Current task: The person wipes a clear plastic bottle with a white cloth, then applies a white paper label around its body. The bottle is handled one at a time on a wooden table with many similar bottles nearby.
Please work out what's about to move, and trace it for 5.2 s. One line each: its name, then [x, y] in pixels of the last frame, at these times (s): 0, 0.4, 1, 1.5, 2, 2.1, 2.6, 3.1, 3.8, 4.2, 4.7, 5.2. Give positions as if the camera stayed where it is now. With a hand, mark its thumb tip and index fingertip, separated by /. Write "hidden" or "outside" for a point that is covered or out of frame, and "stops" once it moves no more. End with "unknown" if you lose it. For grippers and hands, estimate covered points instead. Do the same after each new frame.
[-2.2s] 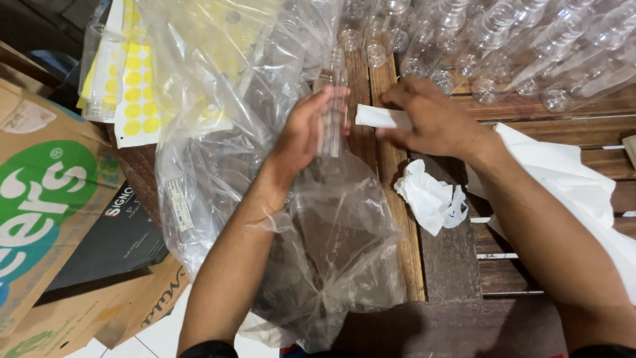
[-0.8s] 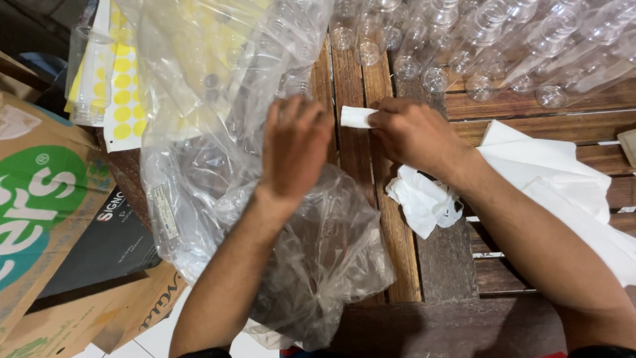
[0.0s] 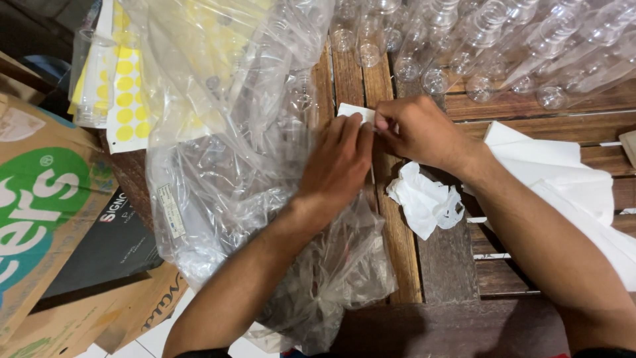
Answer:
left hand: [368, 155]/[369, 130] [366, 160]/[362, 129] [367, 166]/[378, 137] [351, 134]/[348, 130] [342, 128]/[340, 133] [340, 124]/[340, 130] [336, 121]/[339, 126] [349, 129]/[346, 135] [346, 115]/[343, 126] [354, 123]/[348, 131] [352, 121]/[351, 126] [350, 118]/[349, 129]
right hand: [381, 136]/[389, 134] [389, 136]/[391, 134] [388, 137]/[395, 137] [387, 133]/[389, 137] [382, 127]/[387, 130] [382, 130]/[390, 131] [377, 126]/[379, 125] [376, 133]/[370, 129] [370, 125]/[364, 125] [365, 122]/[366, 124] [368, 127]/[369, 126] [366, 128]/[365, 123]

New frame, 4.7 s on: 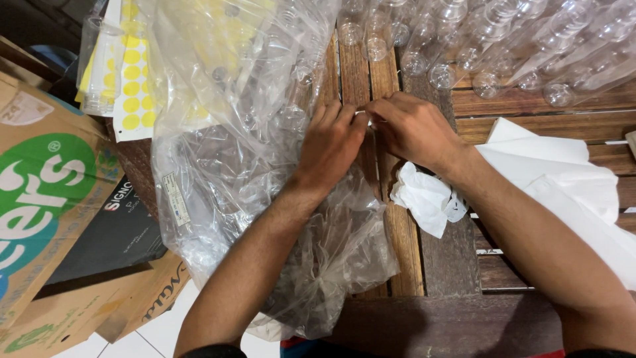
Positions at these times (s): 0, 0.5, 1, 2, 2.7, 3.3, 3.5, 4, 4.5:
clear plastic bottle: [297, 100] [297, 100] [297, 100] [297, 100] [297, 100] [297, 100] [297, 100] [297, 100] [318, 92]
folded white tissue strip: [365, 117] [366, 117] [368, 114] [356, 116] [358, 111] [361, 107] [365, 109] [367, 113] [399, 73]
left hand: [362, 118]/[361, 124] [360, 116]/[358, 127] [361, 115]/[358, 125] [361, 130]/[357, 120] [377, 149]/[359, 115] [372, 142]/[359, 105] [365, 141]/[358, 105] [352, 117]/[359, 113] [298, 113]/[298, 82]
right hand: [377, 125]/[378, 123] [375, 125]/[374, 121] [371, 116]/[370, 113] [363, 115]/[366, 116] [367, 106]/[364, 112] [371, 113]/[367, 107] [377, 111]/[371, 109] [380, 109]/[378, 110] [429, 73]/[421, 68]

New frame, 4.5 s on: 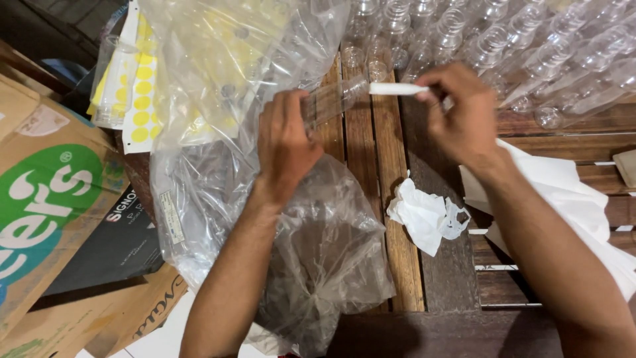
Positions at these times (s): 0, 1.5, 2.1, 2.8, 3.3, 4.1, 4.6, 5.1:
clear plastic bottle: [328, 102] [351, 102] [338, 111] [338, 116] [338, 117] [336, 120] [331, 123] [335, 118]
folded white tissue strip: [397, 89] [380, 106] [331, 120] [329, 109] [328, 113] [331, 111] [325, 120] [328, 112]
left hand: [304, 124]/[305, 95] [332, 134]/[322, 97] [318, 112]/[315, 89] [323, 111]/[330, 99] [322, 114]/[335, 100] [327, 114]/[338, 99] [319, 110]/[335, 102] [322, 112]/[332, 99]
right hand: [425, 90]/[418, 86] [416, 94]/[429, 96] [371, 191]/[357, 174] [352, 187]/[341, 168] [349, 185]/[339, 171] [345, 189]/[341, 167] [346, 194]/[337, 181] [345, 196]/[340, 188]

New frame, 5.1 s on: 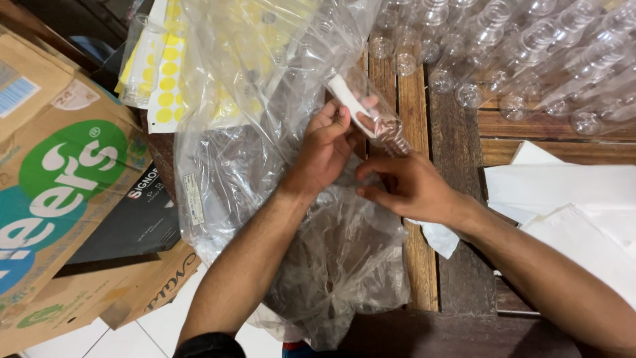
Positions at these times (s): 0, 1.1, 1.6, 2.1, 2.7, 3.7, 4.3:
folded white tissue strip: [352, 103] [346, 105] [347, 106] [354, 113] [349, 110] [349, 114] [351, 116]
left hand: [346, 103]/[356, 90] [347, 102]/[347, 102] [347, 104]/[348, 98] [357, 111]/[356, 100] [355, 113]/[346, 94] [342, 103]/[352, 104] [348, 107]/[353, 105]
right hand: [363, 192]/[358, 182] [378, 171]/[377, 153] [381, 155]/[384, 142] [396, 137]/[417, 133] [400, 132]/[416, 121] [394, 145]/[395, 134] [396, 141]/[408, 129]

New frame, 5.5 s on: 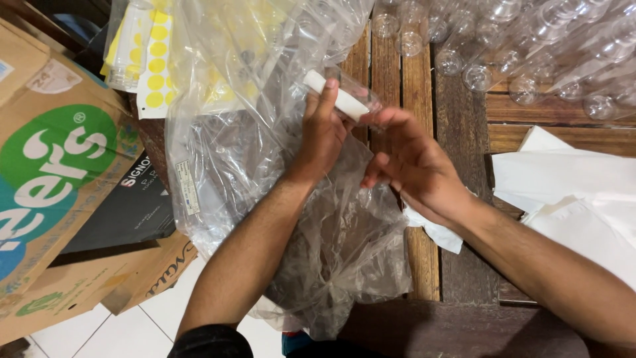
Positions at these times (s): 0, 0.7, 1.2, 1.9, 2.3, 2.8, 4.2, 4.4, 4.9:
clear plastic bottle: [345, 97] [346, 101] [344, 104] [344, 102] [346, 104] [354, 97] [372, 89] stops
folded white tissue strip: [336, 95] [335, 95] [336, 102] [337, 98] [342, 99] [344, 90] [362, 82] [361, 83] [363, 79]
left hand: [330, 79]/[335, 80] [331, 76]/[335, 79] [331, 84]/[349, 95] [326, 77]/[347, 85] [333, 82]/[352, 89] [340, 88]/[358, 82] [357, 93]/[372, 85] [368, 101]/[368, 84] [374, 111]/[375, 91]
right hand: [382, 149]/[373, 112] [376, 183]/[357, 175] [358, 197]/[356, 206] [367, 194]/[358, 198] [339, 221]/[332, 213] [351, 177]/[336, 149] [363, 185]/[354, 151] [362, 188]/[351, 166] [360, 184]/[354, 168]

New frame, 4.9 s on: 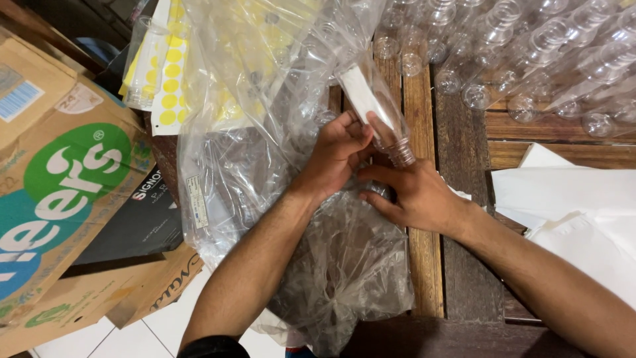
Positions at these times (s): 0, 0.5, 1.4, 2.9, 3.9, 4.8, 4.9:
left hand: [374, 129]/[375, 110] [376, 128]/[377, 110] [364, 120]/[373, 104] [372, 126]/[376, 106] [370, 118]/[376, 107] [381, 126]/[380, 109] [387, 120]/[397, 113]
right hand: [362, 197]/[356, 182] [364, 192]/[361, 177] [357, 189]/[355, 170] [364, 185]/[363, 172] [363, 185]/[362, 169] [364, 182]/[363, 173] [368, 186]/[364, 177]

